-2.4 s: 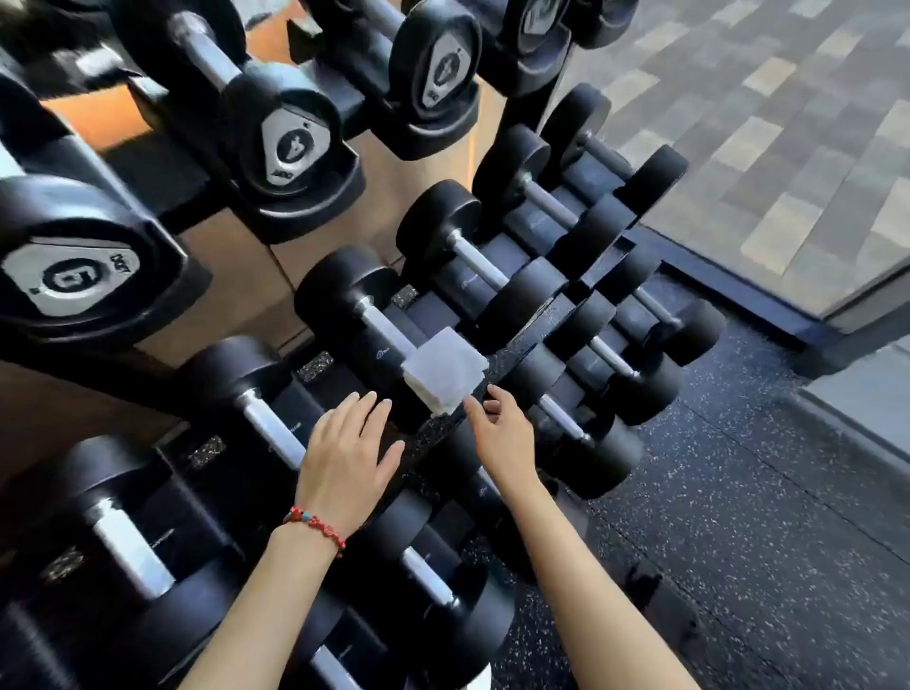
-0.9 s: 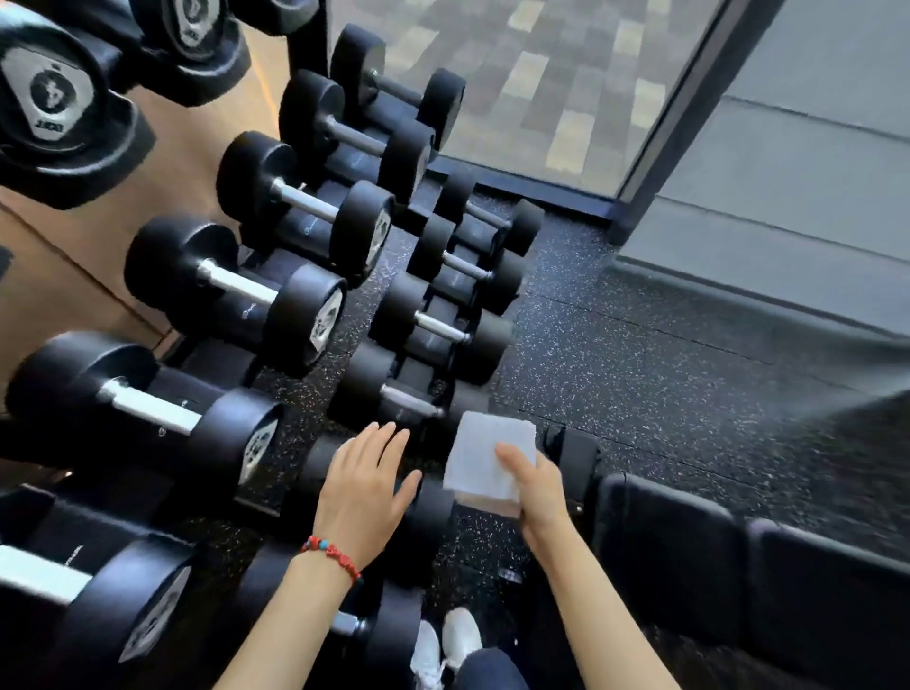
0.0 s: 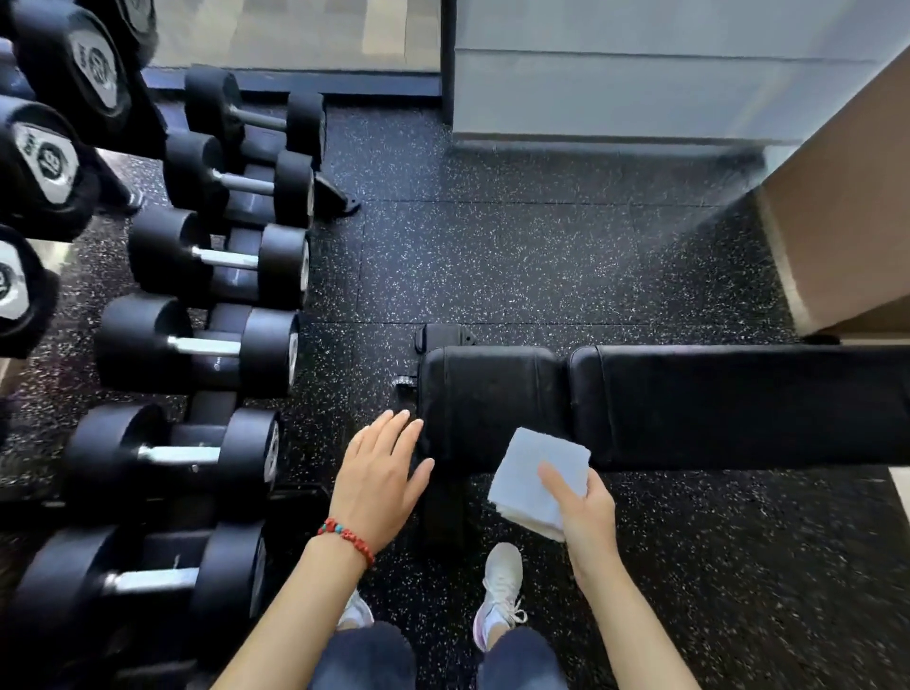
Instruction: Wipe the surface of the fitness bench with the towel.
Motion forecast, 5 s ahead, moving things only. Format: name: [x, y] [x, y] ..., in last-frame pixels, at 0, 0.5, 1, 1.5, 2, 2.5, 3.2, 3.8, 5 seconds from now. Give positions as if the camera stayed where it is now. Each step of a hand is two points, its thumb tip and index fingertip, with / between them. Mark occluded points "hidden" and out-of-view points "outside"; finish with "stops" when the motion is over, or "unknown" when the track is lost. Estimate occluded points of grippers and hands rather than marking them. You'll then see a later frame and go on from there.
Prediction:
folded white towel: [537, 481] [534, 454] [514, 427] [504, 399] [490, 406] [475, 414] [516, 393] [545, 414] [587, 435]
left hand: [426, 458]/[410, 434] [460, 440]/[446, 420] [455, 429]/[446, 407] [452, 427]/[446, 401] [452, 426]/[445, 402] [437, 417]/[434, 392] [470, 413]/[467, 389] [493, 417]/[488, 392] [526, 434]/[517, 409]
right hand: [539, 467]/[548, 460] [537, 446]/[543, 436] [513, 423]/[545, 397] [490, 397]/[513, 376] [475, 401]/[492, 388] [463, 411]/[477, 398] [503, 387]/[520, 375] [529, 408]/[548, 394] [570, 436]/[587, 415]

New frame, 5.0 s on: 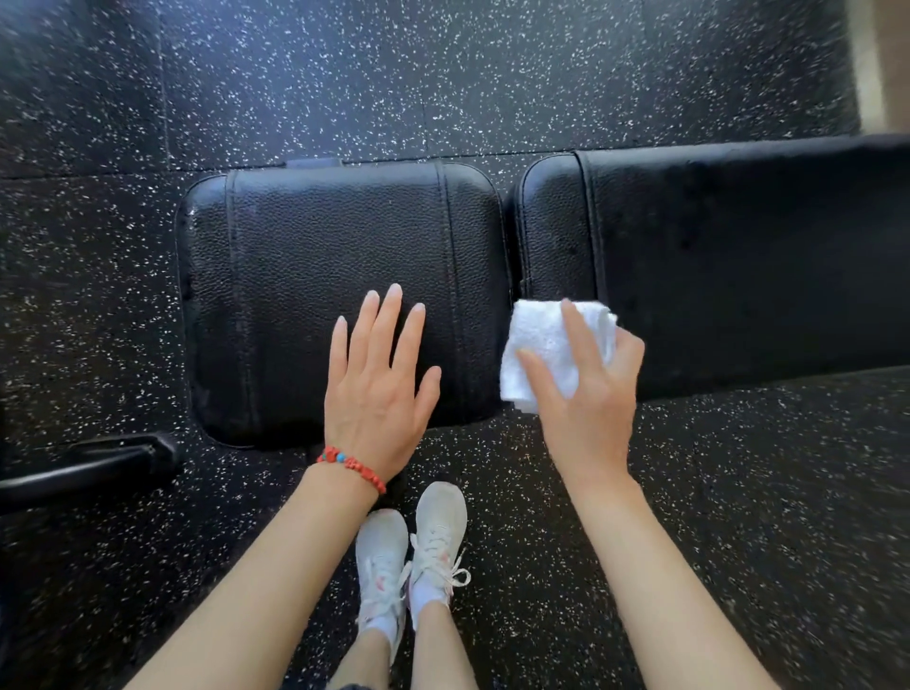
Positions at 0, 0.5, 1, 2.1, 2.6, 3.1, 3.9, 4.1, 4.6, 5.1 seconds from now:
folded white towel: [557, 353] [561, 216] [644, 318] [712, 211] [719, 175] [775, 315] [883, 223] [816, 298] [890, 295] outside
left hand: [428, 358]/[409, 304] [445, 344]/[429, 292] [495, 323]/[474, 270] [622, 276]/[601, 225] [622, 276]/[602, 226] [697, 263]/[689, 212] [749, 268]/[746, 215] [745, 269]/[741, 217] [791, 250]/[774, 201] [812, 241]/[786, 194]
right hand: [521, 355]/[558, 305] [532, 216]/[570, 171] [605, 323]/[635, 275] [683, 210]/[712, 177] [695, 175]/[724, 148] [745, 303]/[773, 280] [864, 204]/[904, 186] [790, 287]/[810, 266] [867, 284]/[880, 262] [900, 254]/outside

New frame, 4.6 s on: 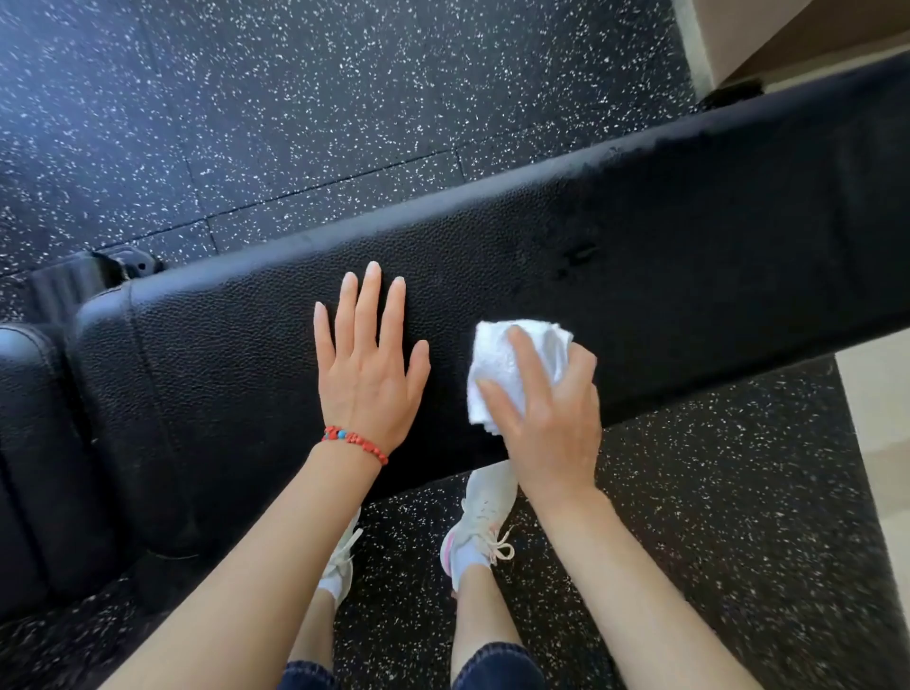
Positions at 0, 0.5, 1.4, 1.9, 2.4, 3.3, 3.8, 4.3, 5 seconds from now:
folded white towel: [518, 373] [567, 314] [519, 212] [550, 197] [655, 163] [804, 137] [767, 215] [721, 272] [850, 279]
left hand: [415, 334]/[390, 279] [427, 324]/[393, 272] [425, 307]/[396, 254] [467, 277]/[437, 226] [573, 251]/[545, 201] [571, 261]/[540, 213] [574, 310]/[543, 259] [572, 331]/[543, 280] [671, 322]/[647, 271]
right hand: [484, 368]/[515, 330] [530, 319]/[558, 283] [483, 216]/[514, 180] [520, 201]/[547, 162] [621, 168]/[643, 132] [772, 138]/[795, 99] [727, 221]/[749, 184] [691, 277]/[706, 235] [816, 283]/[839, 242]

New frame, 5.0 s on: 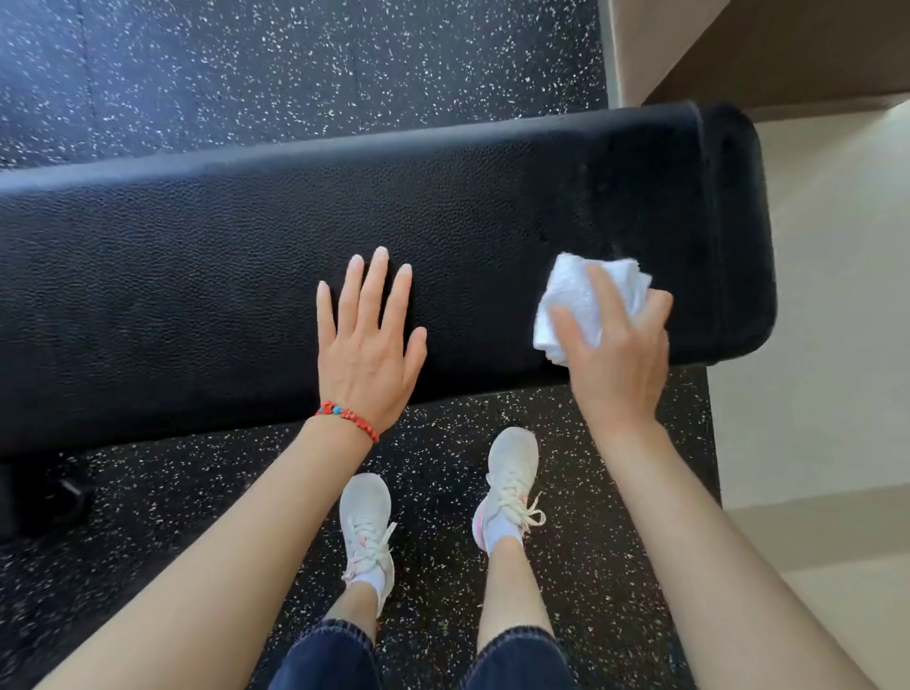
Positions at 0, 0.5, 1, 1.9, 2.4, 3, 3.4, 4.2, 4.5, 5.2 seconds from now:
folded white towel: [589, 307] [585, 286] [586, 229] [730, 194] [738, 170] [764, 377] [874, 587] hidden hidden hidden
left hand: [414, 321]/[398, 266] [476, 277]/[452, 224] [481, 269]/[459, 214] [586, 223]/[569, 171] [595, 239]/[582, 184] [620, 291]/[599, 233] [727, 423]/[704, 355] unknown
right hand: [553, 305]/[588, 270] [553, 282]/[578, 251] [557, 227]/[584, 195] [697, 191]/[729, 160] [711, 164]/[743, 135] [746, 359]/[788, 340] [851, 554]/outside unknown

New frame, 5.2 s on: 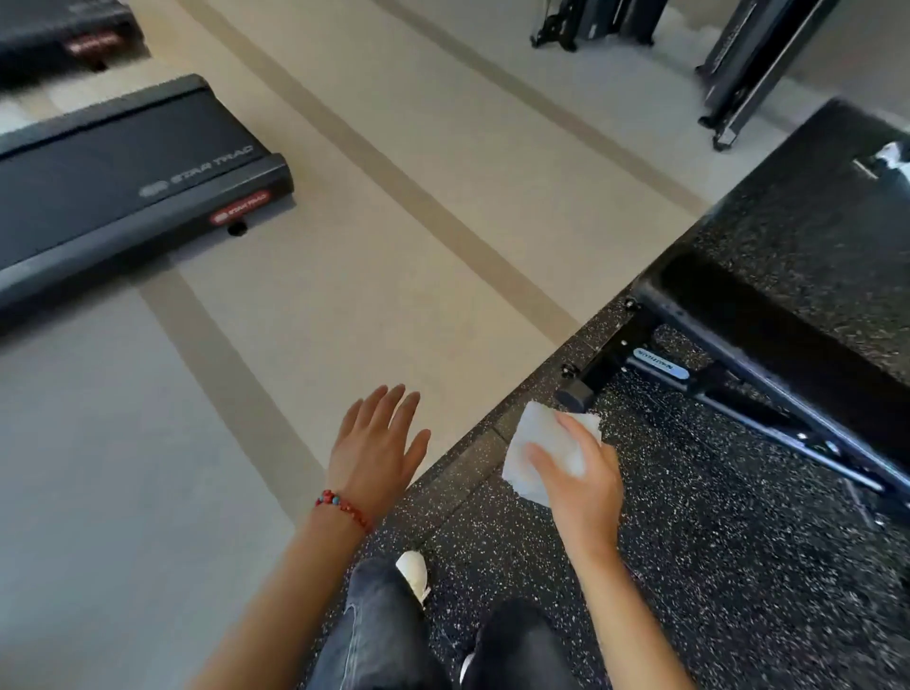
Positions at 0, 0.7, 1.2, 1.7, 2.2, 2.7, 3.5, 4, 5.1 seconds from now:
folded white towel: [549, 451] [734, 379] [766, 295] [770, 240] [723, 269] [674, 287] [683, 269] [701, 289] [719, 282]
left hand: [427, 415]/[409, 410] [643, 311]/[607, 319] [689, 246]/[665, 248] [716, 193]/[689, 206] [682, 244]/[673, 241] [643, 273]/[644, 266] [650, 271]/[649, 264] [670, 273]/[674, 264] [676, 279]/[677, 268]
right hand: [526, 445]/[552, 409] [712, 368]/[747, 351] [752, 285]/[779, 276] [757, 232]/[780, 228] [714, 262]/[729, 260] [667, 279]/[679, 281] [676, 260]/[689, 265] [691, 278]/[702, 285] [711, 276]/[721, 276]

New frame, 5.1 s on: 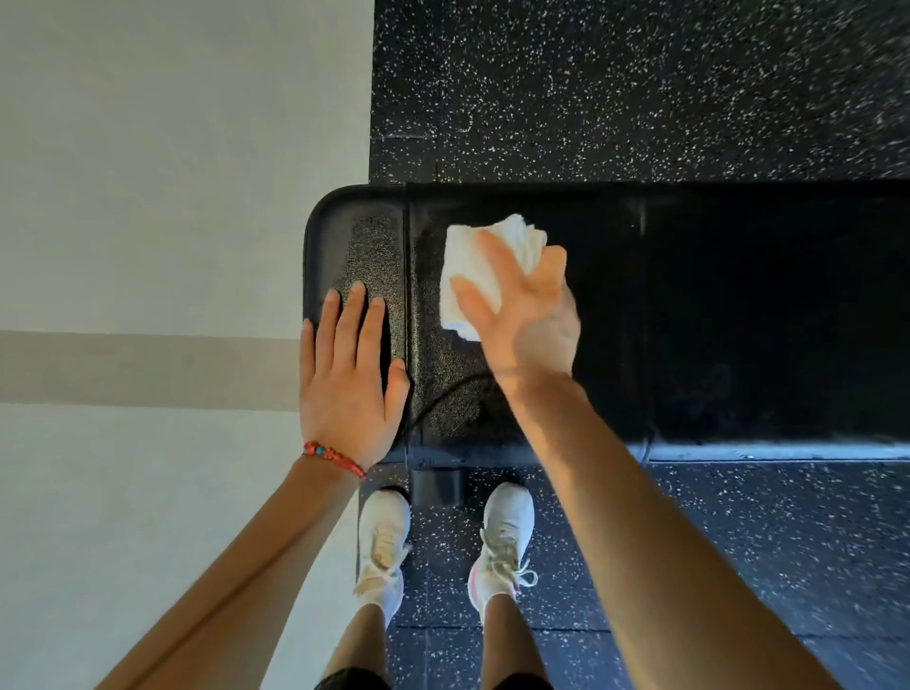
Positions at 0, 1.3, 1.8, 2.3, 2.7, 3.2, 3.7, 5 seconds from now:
folded white towel: [491, 275] [491, 421] [656, 435] [659, 311] [655, 236] [700, 348] [731, 357] [808, 296]
left hand: [391, 353]/[373, 300] [400, 418]/[393, 365] [506, 422]/[486, 362] [524, 390]/[504, 333] [570, 327]/[551, 273] [573, 328]/[559, 272] [624, 362]/[599, 309] [676, 357]/[648, 305]
right hand: [457, 281]/[483, 244] [463, 430]/[488, 389] [628, 429]/[670, 385] [629, 301]/[670, 261] [627, 225]/[662, 188] [664, 339]/[688, 311] [700, 354]/[720, 314] [779, 285]/[813, 247]

